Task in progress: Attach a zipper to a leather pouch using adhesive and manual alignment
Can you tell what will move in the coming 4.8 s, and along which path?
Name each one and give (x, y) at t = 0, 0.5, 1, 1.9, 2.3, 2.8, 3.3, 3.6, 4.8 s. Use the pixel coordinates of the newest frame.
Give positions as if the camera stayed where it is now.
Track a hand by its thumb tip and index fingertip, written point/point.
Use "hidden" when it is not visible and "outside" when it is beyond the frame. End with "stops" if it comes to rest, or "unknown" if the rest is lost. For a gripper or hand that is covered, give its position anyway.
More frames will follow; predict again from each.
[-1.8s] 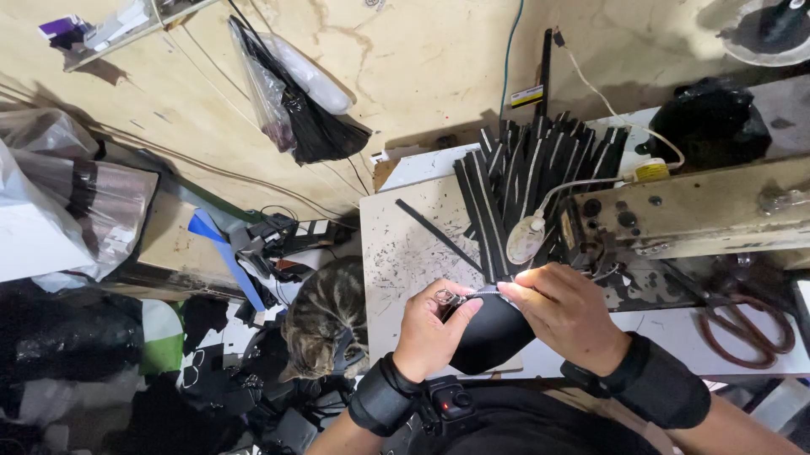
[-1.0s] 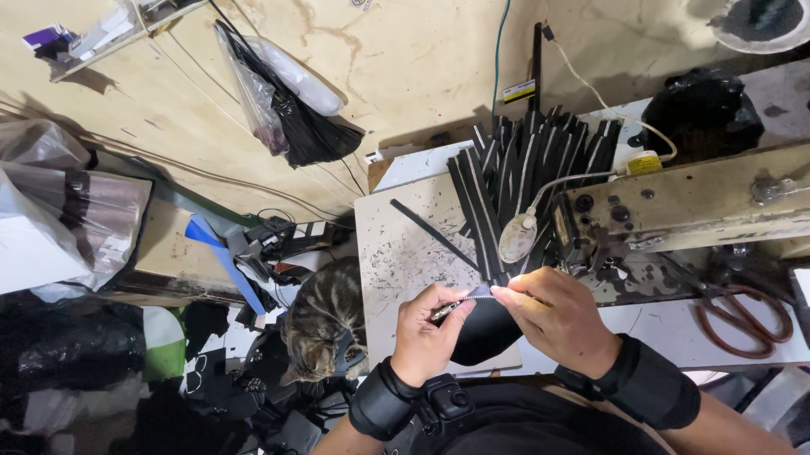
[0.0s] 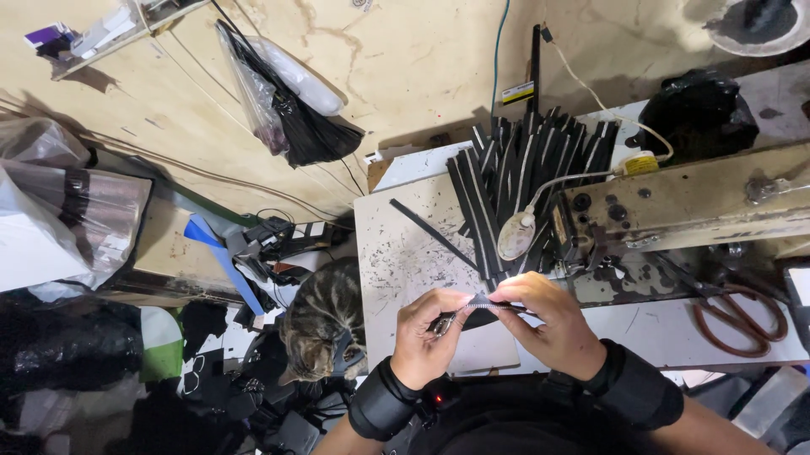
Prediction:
left hand: (472, 307)/(472, 302) (476, 311)/(475, 303) (475, 315)/(477, 309) (474, 318)/(473, 314) (475, 319)/(475, 314) (477, 317)/(476, 313) (478, 323)/(478, 319) (476, 325)/(475, 323) (469, 320)/(470, 317)
right hand: (496, 310)/(491, 299) (493, 312)/(493, 305) (500, 323)/(496, 306) (492, 322)/(489, 316) (492, 323)/(489, 318) (498, 323)/(498, 314) (499, 328)/(498, 321) (496, 330)/(496, 322) (488, 327)/(487, 319)

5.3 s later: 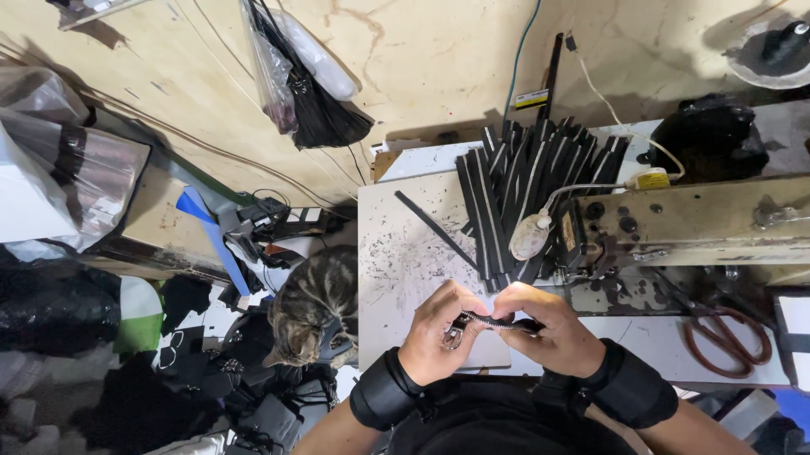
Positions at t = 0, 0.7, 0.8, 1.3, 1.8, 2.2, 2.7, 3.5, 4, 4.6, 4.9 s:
black leather pouch with zipper: (487, 324) (478, 335) (477, 337) (480, 344) stops
left hand: (484, 318)/(486, 315) (476, 292)/(480, 284) (475, 288)/(479, 281) (475, 291)/(478, 289) (472, 293)/(477, 296) (475, 290)/(481, 293) (476, 290)/(479, 290) stops
right hand: (499, 327)/(496, 319) (490, 313)/(489, 309) (489, 308)/(486, 304) (494, 303)/(488, 305) (493, 303)/(489, 313) (495, 304)/(487, 313) (495, 309)/(489, 313) (494, 310)/(485, 308) stops

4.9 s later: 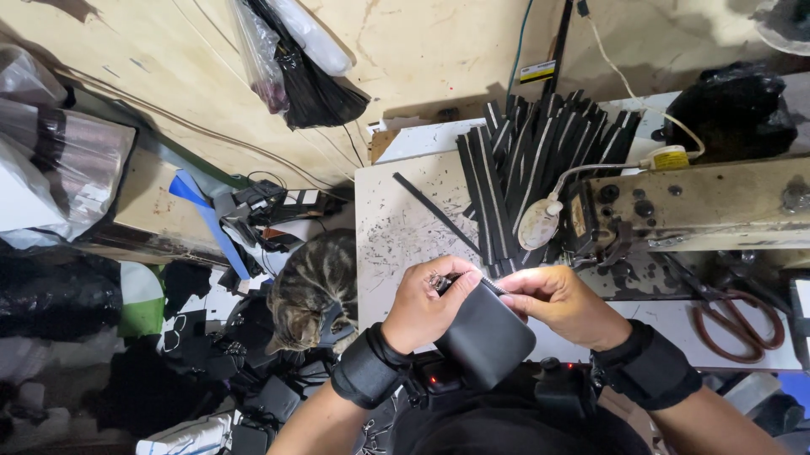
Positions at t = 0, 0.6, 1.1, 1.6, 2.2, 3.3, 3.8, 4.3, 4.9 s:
black leather pouch with zipper: (485, 334) (480, 324) (481, 323) (477, 320) (475, 321) (473, 316) (473, 317) (472, 318) (469, 312)
left hand: (477, 272)/(477, 274) (473, 268)/(474, 273) (469, 267)/(470, 270) (466, 267)/(467, 270) (465, 266)/(466, 270) (461, 263)/(461, 264) stops

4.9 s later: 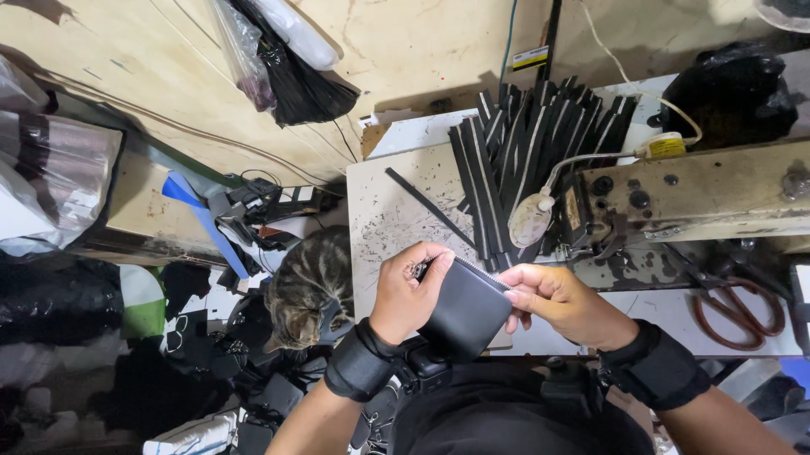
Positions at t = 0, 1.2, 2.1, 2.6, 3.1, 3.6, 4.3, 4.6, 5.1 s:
black leather pouch with zipper: (463, 308) (462, 308) (464, 307) (466, 312) (472, 317) (477, 320) (473, 308) (470, 293) (495, 307)
left hand: (451, 254)/(450, 254) (448, 256)/(450, 257) (449, 253)/(450, 254) (453, 257)/(454, 260) (457, 265)/(458, 270) (472, 277)/(469, 280) (453, 263)/(453, 269) (423, 250)/(428, 260) (433, 277)/(452, 277)
right hand: (508, 296)/(489, 293) (508, 301)/(491, 296) (510, 303)/(495, 299) (502, 300)/(495, 296) (493, 292)/(490, 296) (477, 282)/(474, 283) (500, 286)/(506, 289) (503, 279)/(521, 272) (518, 277)/(524, 295)

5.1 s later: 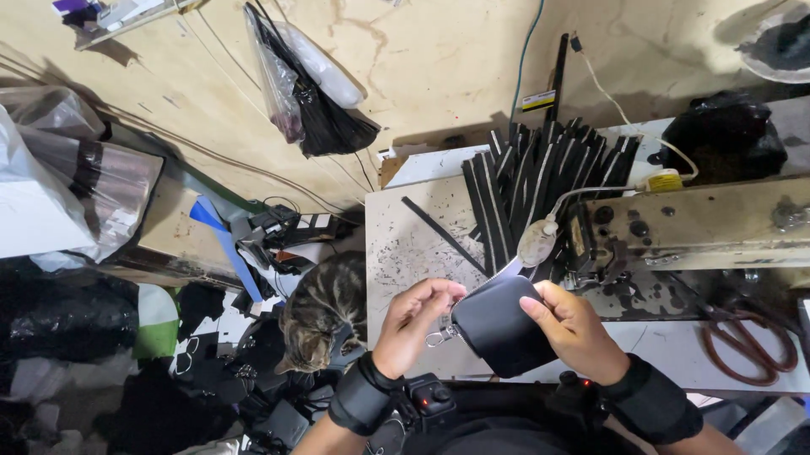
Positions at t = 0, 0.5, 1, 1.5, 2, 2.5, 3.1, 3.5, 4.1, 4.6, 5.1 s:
black leather pouch with zipper: (504, 326) (503, 333) (504, 338) (507, 344) (490, 349) (493, 351) (494, 350) (496, 350) (499, 347) (505, 341) (519, 333)
left hand: (447, 294)/(464, 296) (476, 295)/(486, 290) (482, 292)/(490, 291) (493, 302)/(488, 305) (492, 310)/(483, 305) (498, 319)/(497, 310) (497, 313)/(501, 307) (499, 315)/(503, 309) (502, 311)/(510, 301) (505, 314)/(508, 304) (482, 317)/(479, 308)
right hand: (525, 300)/(531, 317) (521, 306)/(522, 319) (518, 311)/(522, 321) (522, 316)/(523, 325) (539, 295)/(538, 307) (507, 299)/(515, 310) (517, 294)/(532, 315) (520, 298)/(538, 315) (518, 309)/(526, 307) (516, 314)/(526, 308) (530, 302)/(539, 301)

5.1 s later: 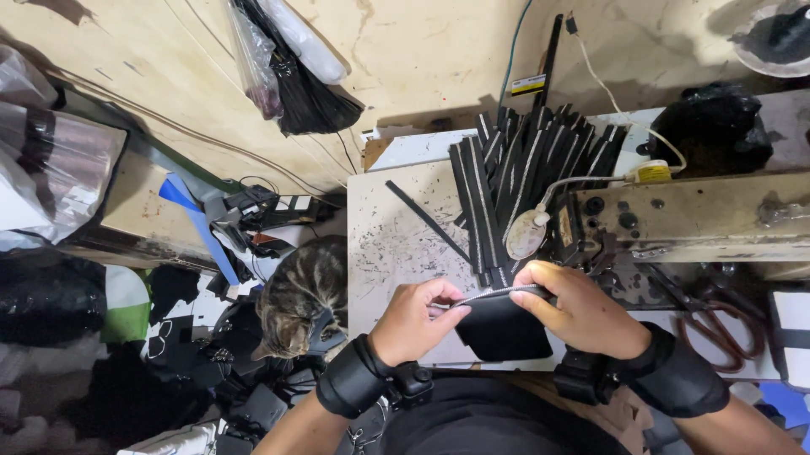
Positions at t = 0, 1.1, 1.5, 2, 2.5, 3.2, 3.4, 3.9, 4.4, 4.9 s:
black leather pouch with zipper: (501, 325) (477, 341) (478, 346) (480, 336) (482, 307) (483, 299) (486, 297) (486, 298) (482, 310) (479, 320)
left hand: (465, 309)/(462, 299) (478, 303)/(474, 293) (482, 309)/(478, 300) (473, 302)/(471, 296) (469, 286)/(461, 285) (471, 286)/(466, 284) (473, 285)/(469, 283) (476, 287)/(476, 287) (474, 293)/(475, 292) (476, 301)/(477, 298)
right hand: (513, 294)/(523, 293) (494, 283)/(496, 287) (492, 290)/(490, 294) (497, 282)/(506, 290) (501, 279)/(492, 266) (501, 282)/(497, 273) (504, 281)/(501, 273) (503, 289)/(502, 283) (498, 301)/(497, 293) (497, 313)/(492, 297)

